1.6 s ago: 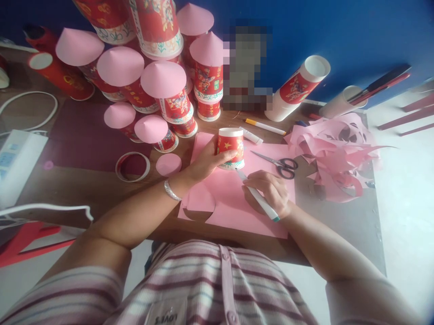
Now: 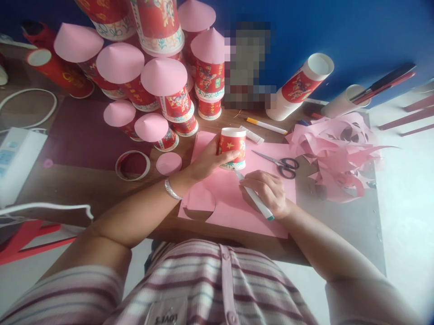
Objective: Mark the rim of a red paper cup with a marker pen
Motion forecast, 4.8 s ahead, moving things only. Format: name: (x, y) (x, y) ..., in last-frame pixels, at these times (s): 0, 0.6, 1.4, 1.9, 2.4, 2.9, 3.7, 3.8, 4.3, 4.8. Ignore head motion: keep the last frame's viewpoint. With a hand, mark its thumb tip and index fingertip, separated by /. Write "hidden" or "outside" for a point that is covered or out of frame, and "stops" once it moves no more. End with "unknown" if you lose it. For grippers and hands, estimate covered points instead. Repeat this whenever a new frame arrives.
left hand: (243, 151)/(238, 142) (243, 152)/(238, 142) (245, 152)/(238, 144) (244, 151)/(239, 143) (243, 151)/(238, 143) (244, 151)/(239, 145) (244, 152)/(238, 143) (243, 151)/(237, 142) (232, 147)/(232, 140) (231, 147)/(235, 140)

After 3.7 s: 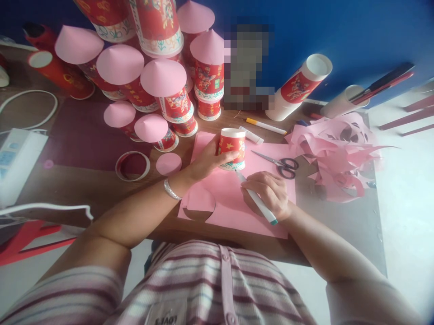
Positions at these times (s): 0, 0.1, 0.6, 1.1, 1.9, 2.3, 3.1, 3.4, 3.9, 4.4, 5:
left hand: (243, 152)/(237, 143) (243, 151)/(237, 142) (231, 147)/(232, 140) (231, 148)/(235, 140) (240, 150)/(237, 144) stops

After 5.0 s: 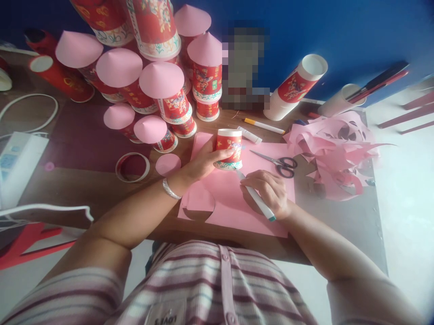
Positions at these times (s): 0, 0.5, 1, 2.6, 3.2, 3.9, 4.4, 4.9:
red patterned paper cup: (229, 149) (229, 149) (228, 149) (235, 148) (249, 136) (239, 143) (232, 141) (231, 140)
white marker with teal end: (256, 196) (255, 200) (254, 199) (263, 171) (281, 160) (268, 161) (277, 170) (273, 177)
left hand: (238, 149)/(237, 143) (237, 149)/(236, 142) (236, 149)/(236, 143) (224, 133)/(236, 137) (225, 133)/(218, 142) (243, 168)/(244, 120) (240, 165)/(233, 125) (242, 163)/(234, 128)
right hand: (244, 181)/(239, 185) (242, 186)/(236, 190) (241, 186)/(236, 190) (249, 165)/(246, 167) (260, 156)/(265, 159) (253, 160)/(254, 162) (262, 167)/(257, 150) (258, 173)/(251, 158)

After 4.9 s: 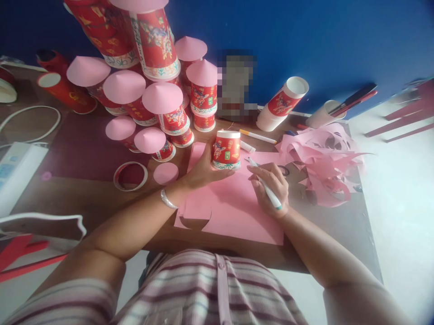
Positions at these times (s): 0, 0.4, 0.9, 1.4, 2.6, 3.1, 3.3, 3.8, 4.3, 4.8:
white marker with teal end: (265, 185) (264, 190) (264, 194) (268, 194) (260, 185) (259, 184) stops
left hand: (237, 172)/(229, 139) (240, 171)/(230, 142) (230, 166)/(231, 149) (231, 168)/(231, 147) (237, 167)/(229, 144) (237, 170)/(231, 143) (237, 170)/(231, 144) (237, 171)/(229, 145) (236, 171)/(231, 143) (239, 168)/(233, 141)
right hand: (252, 181)/(245, 167) (248, 181)/(249, 178) (246, 187)/(243, 182) (246, 178)/(244, 181) (240, 172)/(242, 174) stops

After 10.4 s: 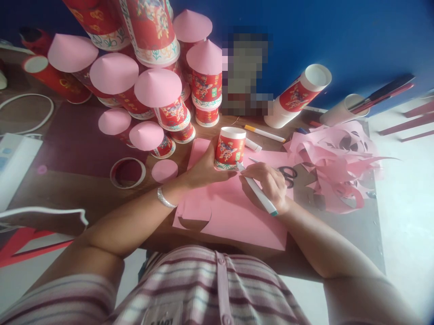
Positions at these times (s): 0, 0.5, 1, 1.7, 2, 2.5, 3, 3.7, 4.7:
left hand: (244, 177)/(233, 141) (242, 174)/(231, 142) (243, 175)/(231, 140) (244, 176)/(231, 144) (245, 178)/(233, 143) (245, 175)/(233, 140) (244, 172)/(231, 141) (243, 175)/(230, 138) (232, 165)/(229, 138)

